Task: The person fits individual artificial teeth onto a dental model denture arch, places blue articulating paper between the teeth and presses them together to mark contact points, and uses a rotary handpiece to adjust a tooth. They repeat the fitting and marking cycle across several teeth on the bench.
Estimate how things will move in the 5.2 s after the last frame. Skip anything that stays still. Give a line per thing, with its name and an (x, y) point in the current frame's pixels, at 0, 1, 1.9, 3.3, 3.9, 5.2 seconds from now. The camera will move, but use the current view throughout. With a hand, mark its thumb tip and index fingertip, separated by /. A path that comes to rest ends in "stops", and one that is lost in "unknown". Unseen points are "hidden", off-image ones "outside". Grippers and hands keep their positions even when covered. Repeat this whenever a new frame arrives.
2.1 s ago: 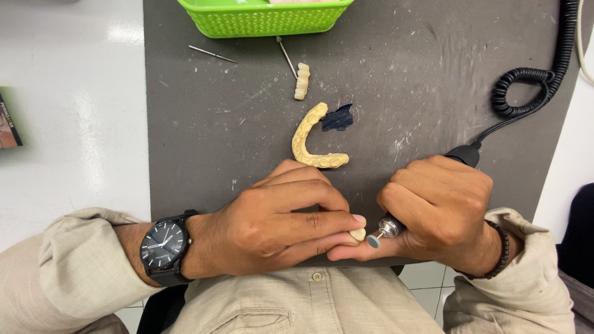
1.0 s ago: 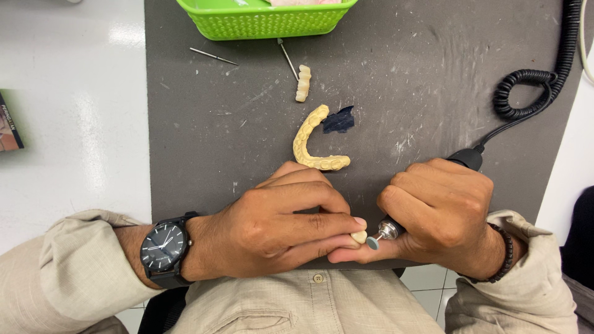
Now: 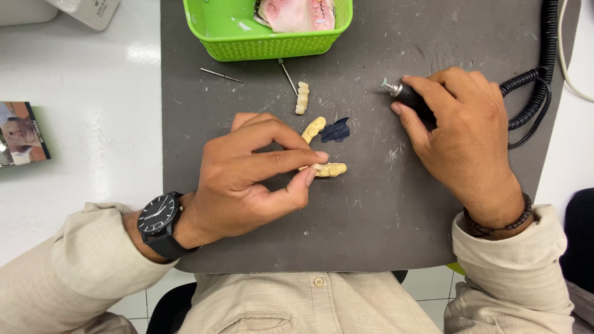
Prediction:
black rotary handpiece: (432, 109) (437, 127) stops
small ivory tooth crown: (313, 167) (349, 234) (345, 194) (331, 182) (328, 185) hidden
yellow dental arch model: (309, 148) (309, 148) (313, 176) (310, 174) (306, 174) (300, 186)
left hand: (311, 175)/(322, 161) (339, 241)/(352, 228) (322, 189)/(321, 171) (323, 183)/(323, 175) (324, 196)/(326, 186) (318, 200)/(320, 190)
right hand: (399, 111)/(410, 85) (346, 232)/(359, 226) (345, 198)/(349, 191) (329, 189)/(334, 178) (332, 192)/(336, 176) (328, 199)/(331, 185)

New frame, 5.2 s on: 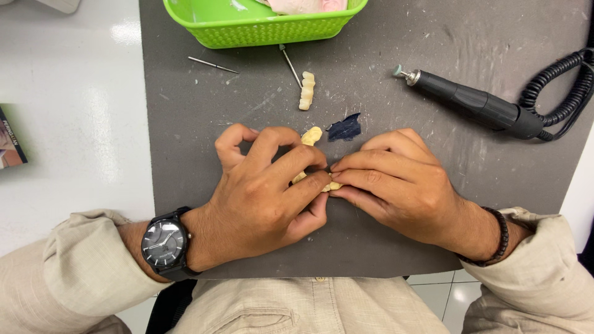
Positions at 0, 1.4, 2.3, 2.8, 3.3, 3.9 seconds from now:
yellow dental arch model: (303, 172) (312, 172) (323, 167) (319, 166) (314, 172) (301, 175)
dark blue articulating paper: (344, 128) (344, 128) (344, 128) (344, 128) (340, 120) (342, 167)
left hand: (322, 196)/(324, 183) (318, 183)/(332, 156) (327, 185)/(332, 160) (324, 188)/(331, 174) (334, 214)/(328, 183) (329, 173)/(329, 116)
right hand: (336, 194)/(339, 177) (339, 189)/(346, 165) (352, 179)/(360, 150) (358, 166)/(367, 139) (350, 128)/(354, 106) (365, 160)/(366, 141)

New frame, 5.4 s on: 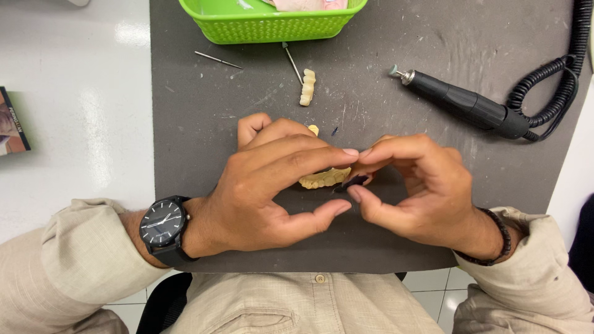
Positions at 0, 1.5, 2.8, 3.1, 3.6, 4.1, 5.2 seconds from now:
yellow dental arch model: (316, 178) (311, 167) (305, 147) (308, 145) (312, 148) (312, 156) (330, 165)
dark blue articulating paper: (351, 183) (352, 170) (340, 175) (342, 174) (347, 171) (358, 141) (347, 139)
left hand: (333, 209)/(340, 161) (339, 179)/(347, 139) (324, 177)/(344, 151) (324, 179)/(342, 153) (325, 178)/(341, 153) (321, 181)/(318, 168) (322, 202)/(332, 183)
right hand: (354, 191)/(368, 156) (361, 179)/(387, 158) (351, 178)/(361, 175) (354, 179)/(361, 177) (355, 178)/(369, 168) (369, 150)/(379, 137) (346, 188)/(350, 171)

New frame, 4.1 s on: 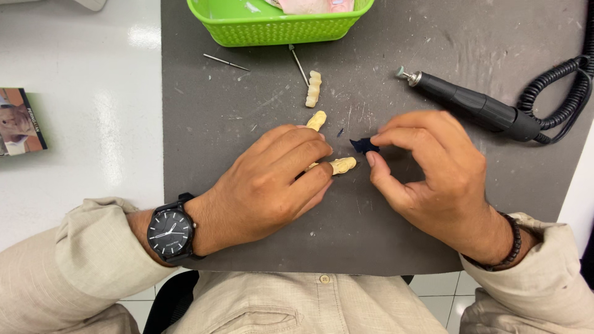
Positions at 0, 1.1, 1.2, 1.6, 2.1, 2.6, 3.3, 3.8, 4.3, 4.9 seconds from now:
yellow dental arch model: (317, 160) (336, 170) (336, 169) (338, 185) (330, 159) (333, 161) (330, 161) (340, 194) (331, 163) (332, 160)
left hand: (326, 185)/(324, 172) (327, 206)/(338, 188) (325, 205)/(338, 187) (331, 208)/(339, 187) (333, 209)/(343, 197) (323, 215)/(336, 196) (340, 209)/(343, 190) (334, 208)/(342, 191) (328, 209)/(334, 193) (330, 209)/(336, 190)
right hand: (375, 155)/(385, 143) (351, 192)/(356, 176) (351, 192)/(356, 176) (355, 199)/(359, 179) (351, 192)/(364, 181) (352, 197)/(368, 187) (347, 200)/(366, 183) (358, 205)/(363, 178) (352, 192)/(365, 179) (353, 191)/(374, 176)

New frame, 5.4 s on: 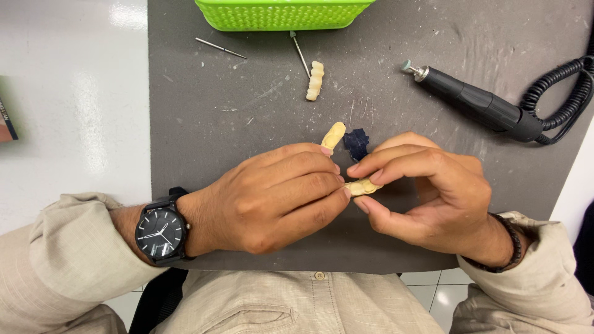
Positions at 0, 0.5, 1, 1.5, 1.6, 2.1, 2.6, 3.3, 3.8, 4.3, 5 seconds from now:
yellow dental arch model: (336, 167) (335, 167) (317, 158) (310, 182) (305, 185) (292, 185) (297, 187) (299, 154) (315, 167) (312, 169) (312, 175)
dark blue articulating paper: (356, 143) (356, 143) (357, 142) (356, 142) (356, 140) (346, 164) (358, 169) (350, 185) (367, 163) (371, 128) (371, 128)
left hand: (334, 210)/(341, 190) (332, 208)/(344, 186) (311, 177)/(312, 180) (342, 189)/(313, 177) (336, 181)/(310, 175) (342, 180)/(353, 122) (334, 200)/(343, 154) (326, 198)/(346, 171) (312, 206)/(329, 188) (296, 210)/(284, 210) (296, 215)/(281, 215)
right hand: (358, 198)/(381, 175) (346, 195)/(355, 174) (371, 154)/(374, 124) (368, 139)/(374, 116) (368, 137)/(373, 118) (359, 162)/(368, 155) (367, 174)/(382, 158) (356, 188)/(345, 162) (372, 166)/(373, 148) (325, 194)/(330, 178) (351, 188)/(357, 173)

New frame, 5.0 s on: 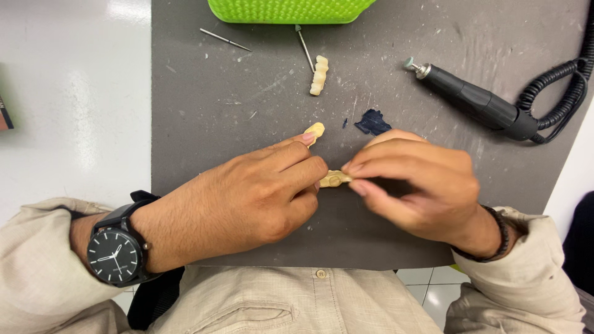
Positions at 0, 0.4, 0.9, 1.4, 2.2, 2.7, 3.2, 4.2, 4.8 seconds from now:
small ivory tooth crown: (347, 174) (388, 190) (390, 194) (354, 189) (355, 209) (333, 165) stops
yellow dental arch model: (316, 167) (318, 168) (320, 168) (316, 147) (304, 154) (304, 154) (314, 165) (321, 156) (316, 157)
dark blue articulating paper: (372, 122) (372, 122) (372, 122) (372, 122) (372, 122) (371, 121) (369, 121) (365, 124) (352, 164)
left hand: (299, 207)/(284, 207) (300, 209)/(293, 204) (299, 210)/(293, 202) (325, 216)/(351, 193) (335, 223)/(350, 208) (326, 182)/(326, 169) (294, 204)/(307, 196) (334, 179)/(329, 171) (331, 180)/(331, 176)
right hand: (353, 182)/(360, 166) (402, 191)/(407, 179) (400, 199)/(415, 179) (358, 205)/(411, 181) (371, 218)/(438, 228) (382, 127)/(390, 101) (378, 130)/(382, 101) (377, 119)/(387, 116) (352, 174)/(378, 175)

